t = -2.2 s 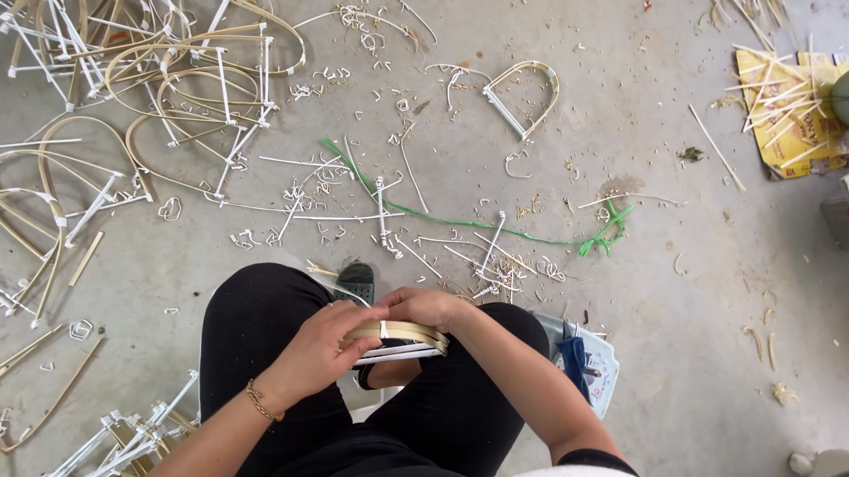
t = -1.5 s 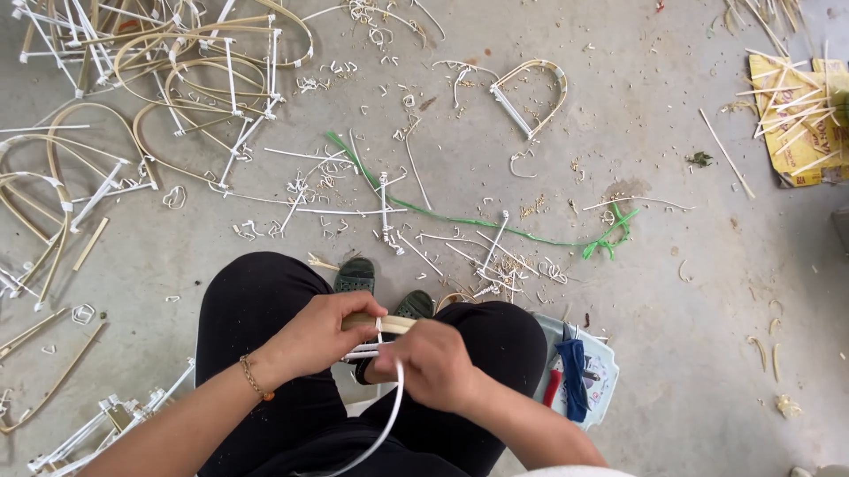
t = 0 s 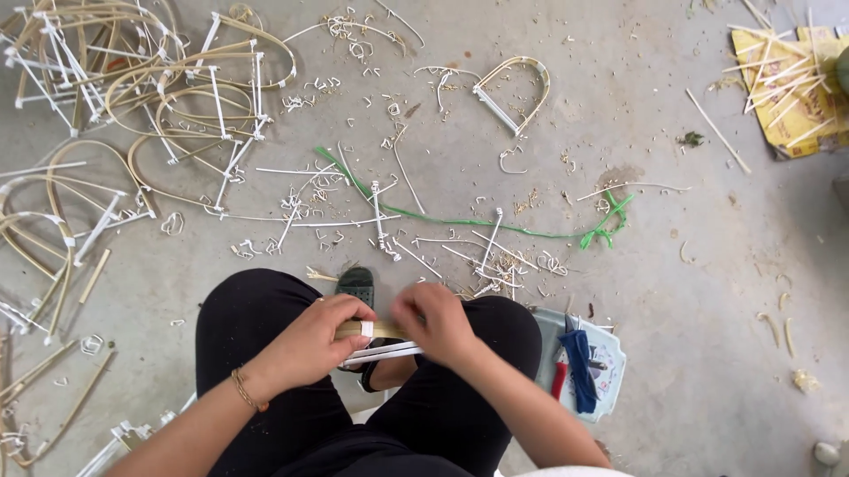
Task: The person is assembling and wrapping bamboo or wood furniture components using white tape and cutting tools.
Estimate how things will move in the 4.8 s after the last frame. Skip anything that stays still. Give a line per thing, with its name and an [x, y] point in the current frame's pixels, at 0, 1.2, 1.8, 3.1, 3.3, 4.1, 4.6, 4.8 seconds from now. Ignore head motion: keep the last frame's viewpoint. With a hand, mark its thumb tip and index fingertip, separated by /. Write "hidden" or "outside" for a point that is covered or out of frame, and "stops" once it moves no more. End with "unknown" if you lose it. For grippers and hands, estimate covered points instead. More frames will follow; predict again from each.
U-shaped bamboo frame with white crossbars: [378, 338] [402, 276] [400, 272] [389, 262] [388, 264] [339, 234] [346, 222] [399, 227]
white plastic wrapping strip: [378, 331] [350, 268] [375, 298] hidden hidden [370, 349] [409, 355] [427, 362]
left hand: [367, 341]/[371, 322] [327, 272]/[340, 263] [343, 291]/[369, 307] [355, 293]/[376, 303] [352, 292]/[372, 300] [357, 280]/[373, 286] [379, 283]/[382, 291] [407, 281]/[409, 293]
right hand: [390, 309]/[397, 309] [473, 254]/[463, 236] [410, 291]/[403, 285] [379, 290]/[381, 282] [381, 308]/[382, 296] [378, 444]/[380, 444] [440, 418]/[437, 416] [452, 441]/[449, 439]

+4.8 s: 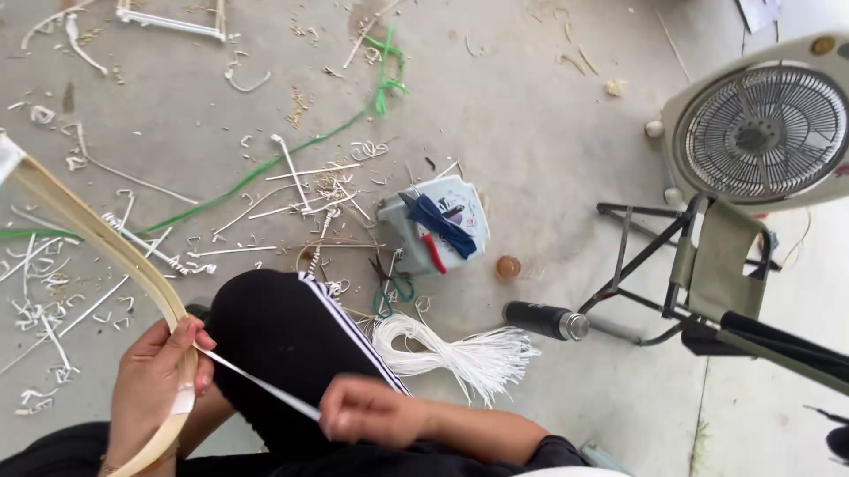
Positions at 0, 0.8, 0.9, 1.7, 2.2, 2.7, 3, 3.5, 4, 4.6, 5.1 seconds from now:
U-shaped bamboo frame with white crossbars: [106, 285] [89, 238] [108, 230] [108, 185] outside outside outside outside [203, 454] [192, 476] outside
white plastic wrapping strip: [263, 384] [248, 328] [256, 331] [258, 279] hidden hidden hidden hidden hidden hidden hidden
green-handled scissors: [391, 285] [373, 310] [356, 323] [336, 290] [368, 301] [368, 301] hidden hidden hidden hidden hidden
white plastic wrapping strip: [130, 178] [130, 178] [130, 178] [130, 178] [130, 178] [130, 178] [126, 231] [117, 234] [212, 283] [301, 441] outside
left hand: [183, 324]/[201, 330] [208, 244]/[217, 236] [220, 245]/[230, 241] [175, 277]/[161, 264] outside outside outside outside outside/[159, 475] outside outside/[179, 466]
right hand: [341, 423]/[340, 421] [370, 326]/[372, 301] [339, 324]/[347, 293] [318, 294]/[327, 278] [382, 355]/[387, 343] [228, 237]/[231, 229] [187, 255]/[199, 240] [140, 253]/[142, 258] [237, 374]/[235, 373] [218, 467]/[216, 465] outside

